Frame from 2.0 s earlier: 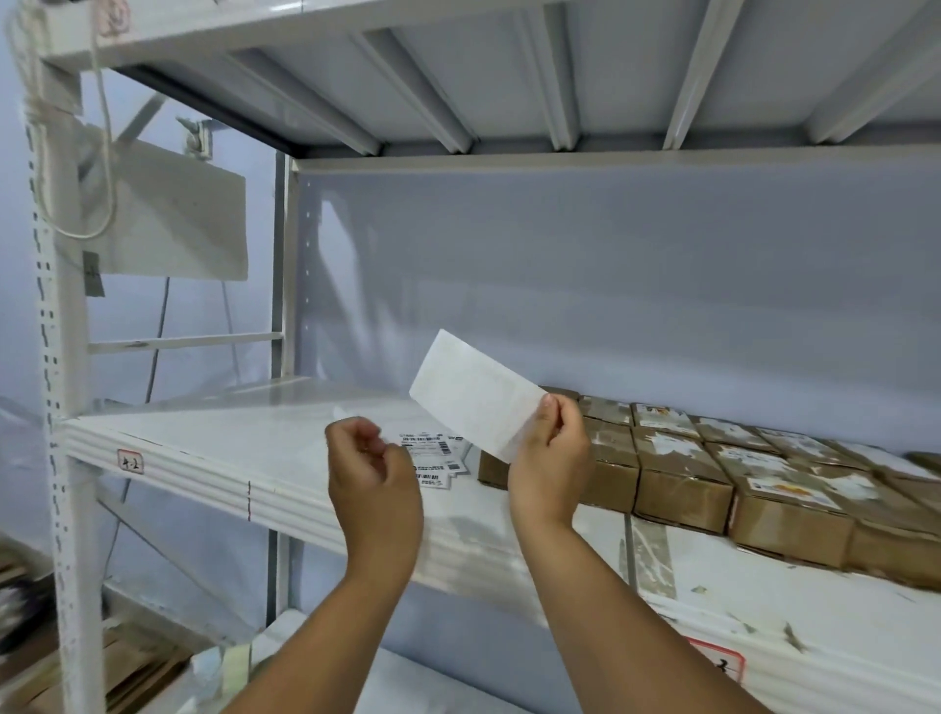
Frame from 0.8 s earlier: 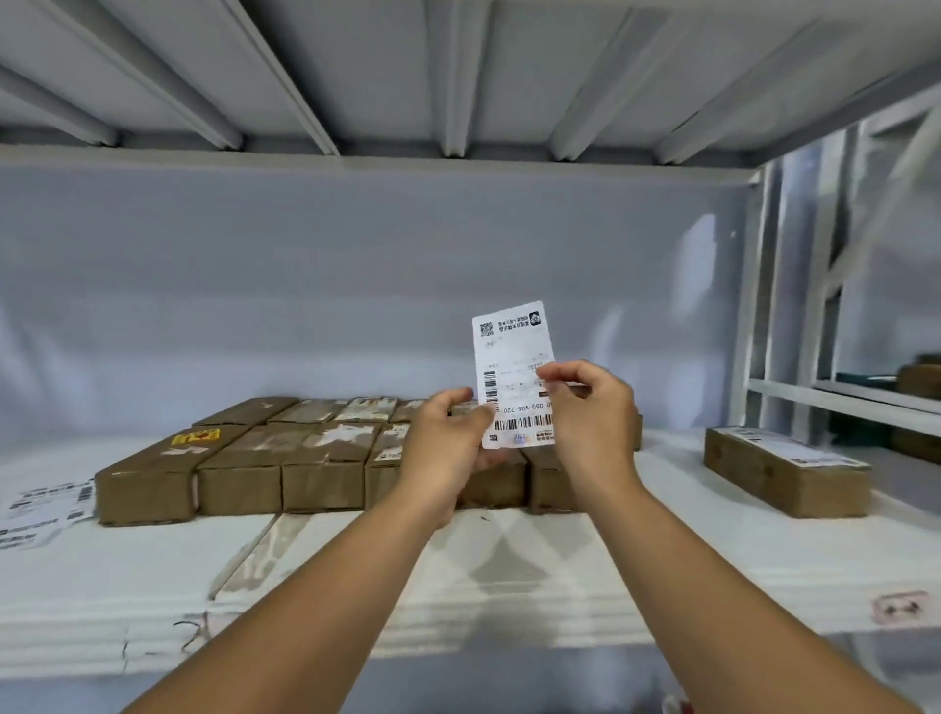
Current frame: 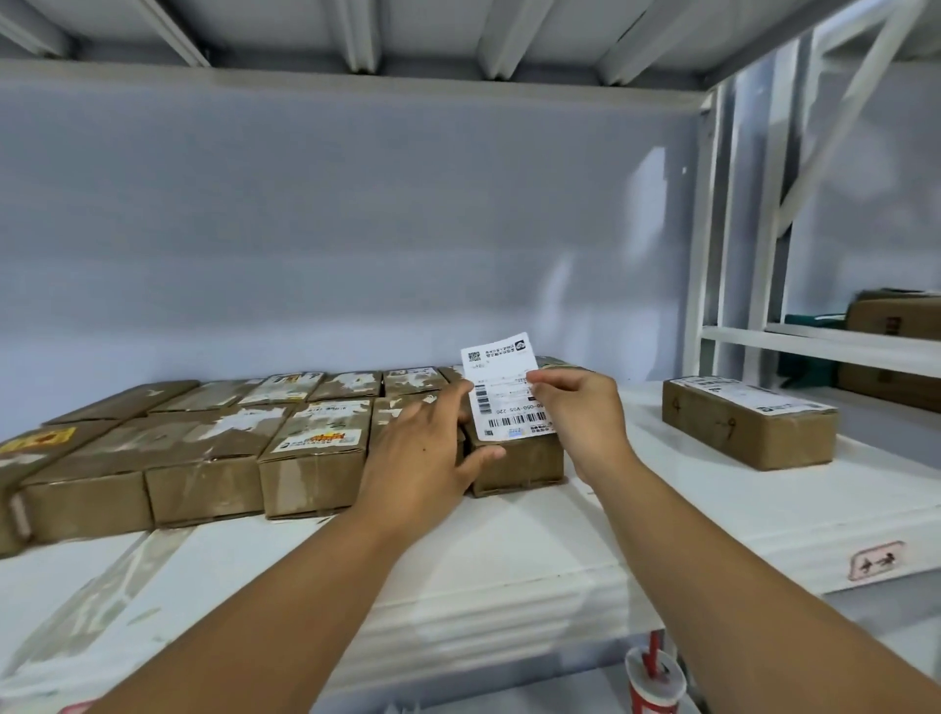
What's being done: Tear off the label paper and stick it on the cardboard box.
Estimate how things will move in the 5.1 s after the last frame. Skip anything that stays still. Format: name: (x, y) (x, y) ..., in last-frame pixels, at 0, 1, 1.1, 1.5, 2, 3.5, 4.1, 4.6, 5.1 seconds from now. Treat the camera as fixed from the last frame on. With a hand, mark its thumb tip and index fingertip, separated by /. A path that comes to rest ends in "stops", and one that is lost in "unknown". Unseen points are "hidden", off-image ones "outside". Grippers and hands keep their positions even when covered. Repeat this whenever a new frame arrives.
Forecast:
white shipping label: (507, 389) (501, 418) (501, 431) (475, 372) (517, 351) (503, 385) (498, 389) (494, 393) (492, 405)
left hand: (503, 434)/(473, 363) (428, 346)/(431, 361) (455, 370)/(454, 366) (398, 365)/(392, 342) (454, 384)/(437, 337) (477, 443)/(491, 421) (475, 446)/(488, 433) stops
right hand: (540, 387)/(524, 375) (517, 381)/(514, 359) (509, 389)/(505, 369) (558, 338)/(546, 336) (564, 358)/(584, 331) (524, 383)/(513, 371) (521, 383)/(510, 368) (506, 400)/(494, 384) (511, 407)/(499, 410)

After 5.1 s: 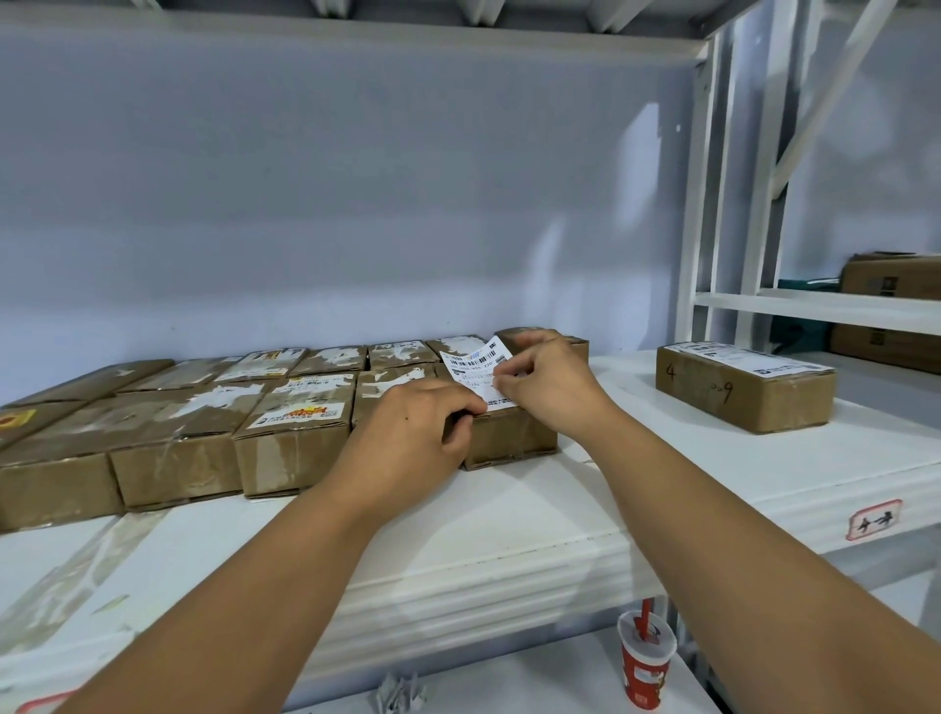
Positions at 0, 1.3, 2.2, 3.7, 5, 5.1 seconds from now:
white shipping label: (482, 374) (496, 387) (495, 389) (559, 359) (651, 364) (650, 362)
small brown cardboard box: (507, 427) (507, 427) (503, 412) (562, 379) (643, 384) (642, 382)
small brown cardboard box with torn sticker: (379, 397) (379, 397) (379, 397) (406, 401) (490, 403) (496, 404)
left hand: (462, 414)/(484, 407) (465, 425)/(491, 408) (462, 421)/(490, 402) (466, 432)/(466, 394) (506, 426)/(513, 379) (513, 424)/(517, 377)
right hand: (502, 376)/(489, 380) (507, 352)/(491, 352) (482, 351)/(453, 343) (542, 402)/(590, 354) (656, 398)/(693, 365) (647, 398)/(682, 352)

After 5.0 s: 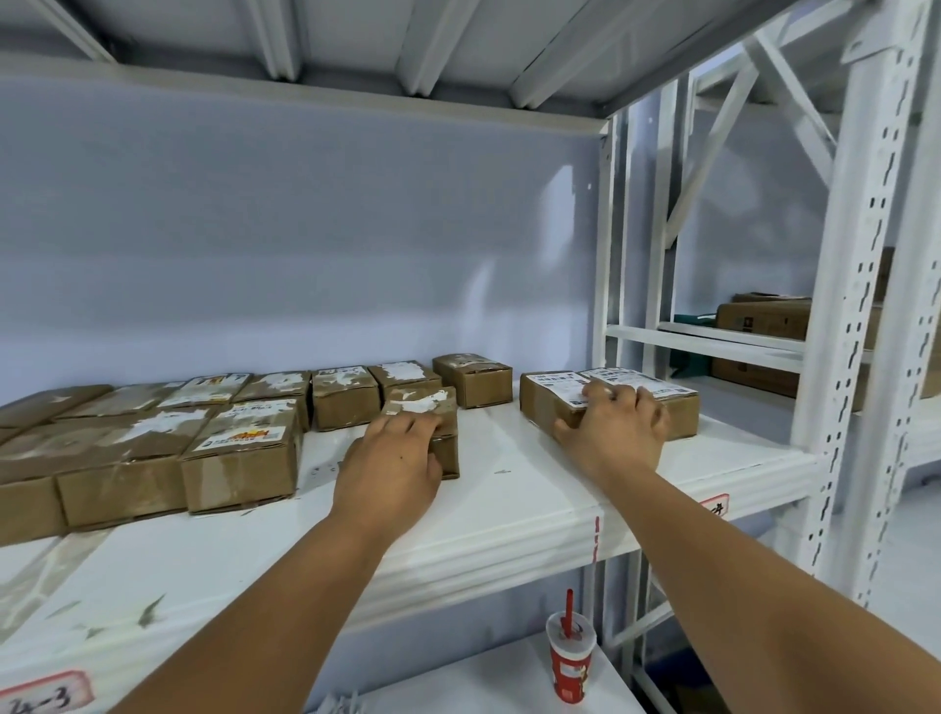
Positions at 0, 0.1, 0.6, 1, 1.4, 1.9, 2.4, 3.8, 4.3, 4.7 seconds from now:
white shipping label: hidden hidden hidden outside outside outside outside (54, 416) (258, 449) (278, 434)
small brown cardboard box with torn sticker: (422, 424) (428, 425) (414, 438) (389, 457) (436, 450) stops
left hand: (429, 443)/(437, 403) (435, 442)/(441, 401) (403, 452)/(433, 421) (375, 474)/(390, 461) (188, 468)/(207, 425) outside outside outside (139, 498)/(152, 484) (136, 498)/(153, 492)
right hand: (557, 417)/(589, 390) (550, 418)/(579, 379) (435, 424)/(419, 423) (394, 447)/(376, 451) (243, 439)/(228, 418) outside outside outside (232, 457)/(206, 455) (264, 441)/(232, 441)

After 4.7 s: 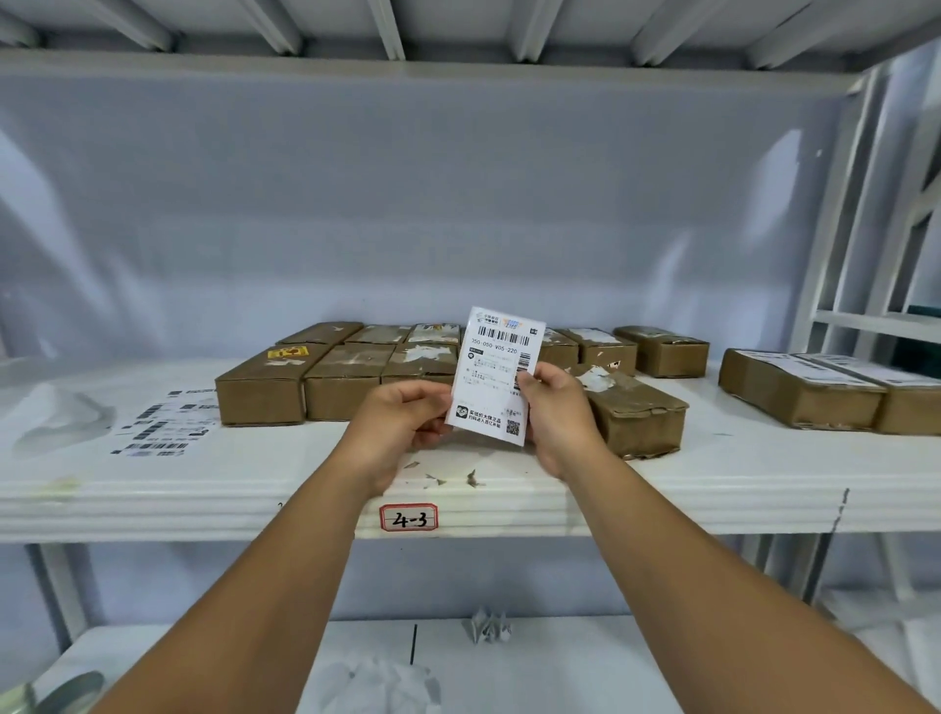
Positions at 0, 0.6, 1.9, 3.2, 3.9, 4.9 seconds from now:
white shipping label: (496, 375) (508, 368) (503, 369) (486, 346) (472, 366) (273, 329)
white label backing sheet: hidden hidden hidden (457, 390) (385, 359) (9, 370)
left hand: (448, 398)/(461, 396) (455, 413)/(469, 410) (454, 411)/(461, 414) (443, 394)/(448, 403) (331, 390)/(336, 377) (79, 427)/(42, 377)
right hand: (522, 373)/(506, 368) (534, 365)/(515, 361) (528, 365)/(506, 362) (470, 394)/(467, 400) (514, 373)/(502, 385) (291, 343)/(274, 347)

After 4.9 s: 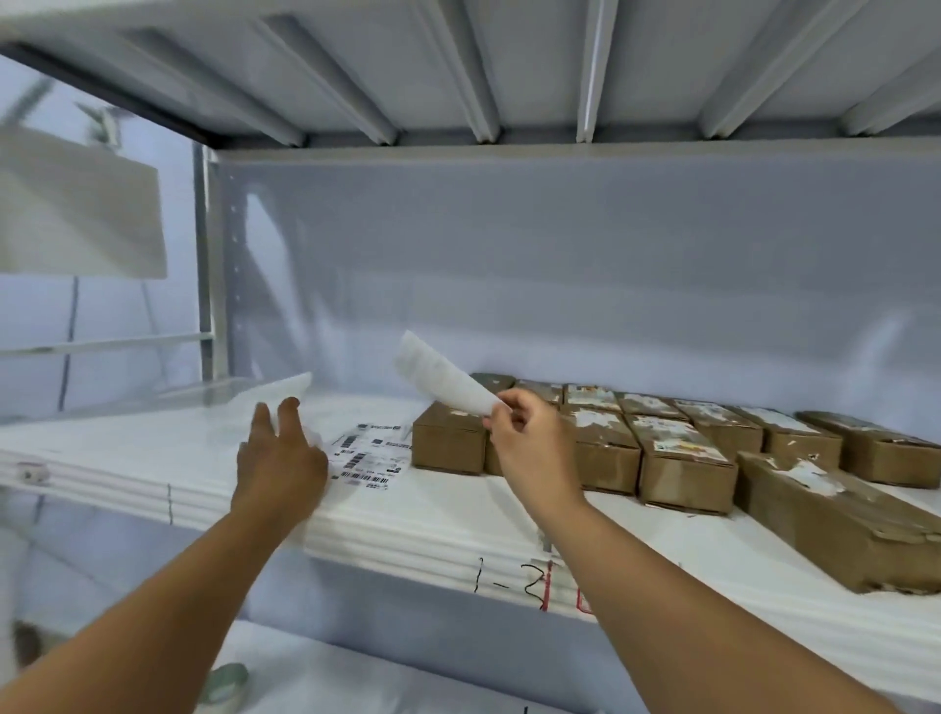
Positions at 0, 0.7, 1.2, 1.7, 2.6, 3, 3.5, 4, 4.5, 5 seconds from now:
white shipping label: (448, 378) (406, 395) (451, 395) (506, 351) (568, 355) (672, 348) (852, 413) (866, 454) (859, 466) (847, 472)
white label backing sheet: (272, 397) (269, 408) (278, 437) (278, 437) (278, 437) (278, 437) hidden hidden hidden hidden
left hand: (310, 451)/(290, 405) (329, 439)/(311, 397) (442, 436)/(410, 387) (440, 433)/(422, 388) (561, 364)/(560, 384) (655, 386)/(667, 353) (835, 442)/(828, 410) (906, 502)/(843, 443) (913, 537)/(874, 503) (875, 507)/(861, 500)
right hand: (496, 401)/(481, 404) (461, 407)/(445, 416) (481, 401)/(464, 412) (541, 351)/(524, 365) (612, 403)/(598, 394) (705, 419)/(700, 420) (923, 445)/(899, 432) (911, 488)/(899, 467) (903, 484)/(893, 471) (895, 486)/(871, 472)

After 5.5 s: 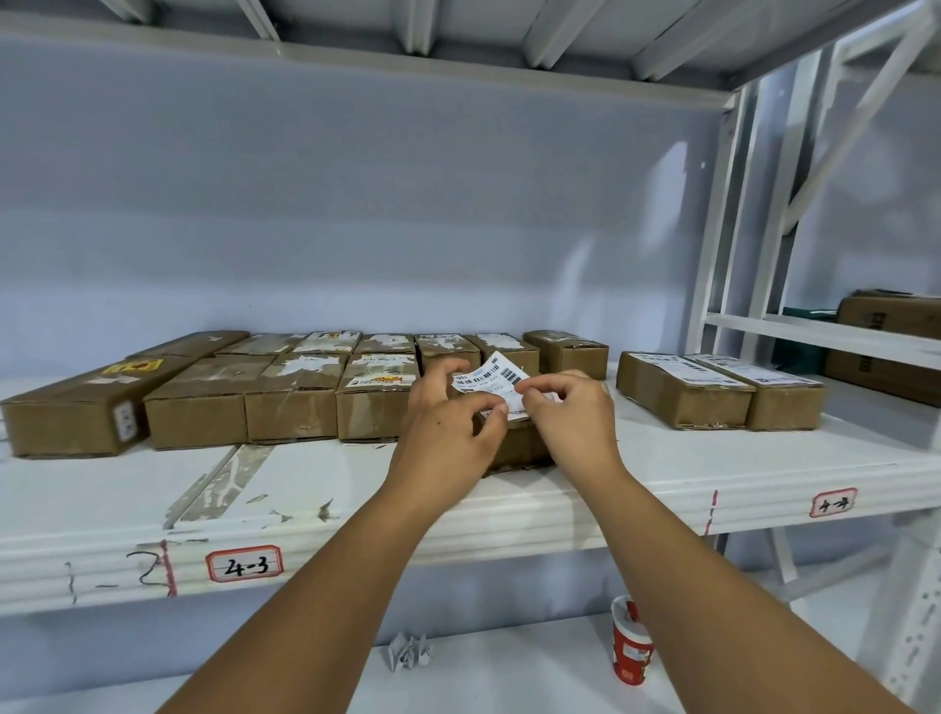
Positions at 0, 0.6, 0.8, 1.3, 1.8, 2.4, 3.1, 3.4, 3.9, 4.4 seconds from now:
white shipping label: (496, 386) (497, 390) (498, 391) (500, 397) (501, 396) (510, 405) (532, 396) (532, 405) (534, 396) (532, 387)
small brown cardboard box with torn sticker: (518, 439) (518, 439) (518, 439) (518, 439) (512, 432) (514, 439) (532, 426) (532, 436) (533, 424) (537, 414)
left hand: (499, 400)/(505, 401) (524, 410)/(505, 396) (494, 393)/(492, 396) (481, 395)/(499, 390) (485, 394)/(498, 395) (481, 394)/(502, 379) (513, 389)/(494, 368) (520, 391)/(487, 357) (530, 400)/(494, 360) (535, 418)/(519, 373)
right hand: (527, 387)/(508, 384) (536, 390)/(525, 393) (533, 388)/(520, 391) (524, 398)/(497, 386) (495, 402)/(491, 375) (523, 419)/(504, 378) (550, 392)/(536, 382) (546, 399)/(533, 387) (551, 389)/(541, 381) (564, 388)/(554, 382)

